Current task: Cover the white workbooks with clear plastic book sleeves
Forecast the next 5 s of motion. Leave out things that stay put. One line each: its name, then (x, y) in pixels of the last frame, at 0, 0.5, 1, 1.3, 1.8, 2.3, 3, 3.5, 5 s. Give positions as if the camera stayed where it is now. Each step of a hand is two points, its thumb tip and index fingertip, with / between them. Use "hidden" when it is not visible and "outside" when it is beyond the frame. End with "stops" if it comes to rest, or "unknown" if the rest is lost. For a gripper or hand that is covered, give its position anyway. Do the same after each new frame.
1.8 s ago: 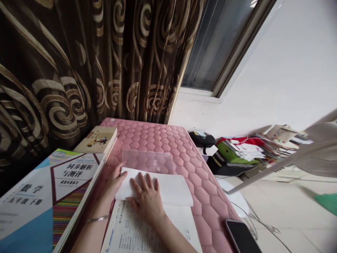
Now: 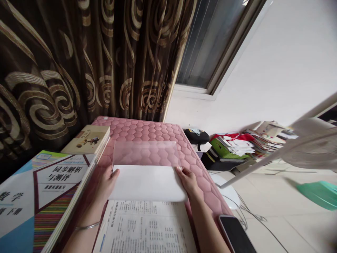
clear plastic book sleeve: (146, 154) (148, 154) (148, 154) (148, 155) (148, 157) (144, 165) (143, 164) (142, 161) (145, 152)
right hand: (176, 167)/(178, 173) (177, 167)/(181, 174) (177, 168)/(180, 174) (175, 171)/(179, 173) (174, 172)/(178, 160) (175, 170)/(178, 167) (131, 200)/(129, 183) (168, 171)/(171, 164) (175, 168)/(181, 175)

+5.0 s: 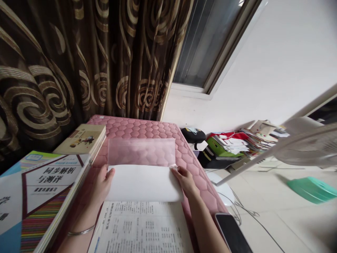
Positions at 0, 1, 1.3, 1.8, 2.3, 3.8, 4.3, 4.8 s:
right hand: (172, 168)/(177, 174) (174, 168)/(180, 173) (174, 169)/(179, 173) (174, 169)/(174, 160) (175, 168)/(177, 159) (177, 168)/(178, 166) (176, 169)/(175, 168) (176, 169)/(176, 168)

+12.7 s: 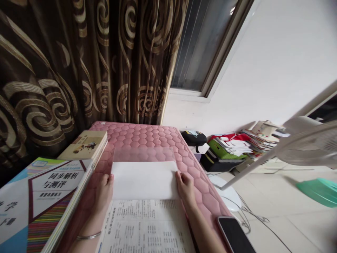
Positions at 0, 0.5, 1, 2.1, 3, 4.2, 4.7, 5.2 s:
open white workbook: (145, 202) (145, 200) (145, 199) (145, 198) (146, 198) (145, 196) stops

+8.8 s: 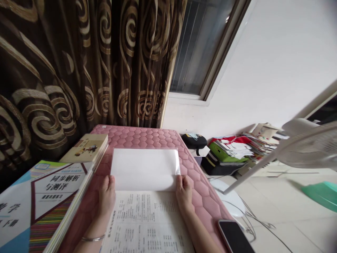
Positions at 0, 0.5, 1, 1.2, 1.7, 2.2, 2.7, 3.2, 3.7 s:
left hand: (114, 177)/(114, 181) (116, 177)/(115, 182) (115, 177)/(115, 180) (115, 176)/(115, 180) (115, 176)/(115, 181) (115, 176)/(115, 182) (116, 174)/(116, 178) (120, 168)/(120, 172) (123, 170)/(123, 166)
right hand: (180, 175)/(176, 181) (179, 175)/(176, 178) (180, 176)/(177, 179) (179, 176)/(178, 180) (179, 176)/(177, 180) (179, 174)/(178, 181) (179, 174)/(177, 178) (173, 169)/(175, 176) (170, 170)/(169, 174)

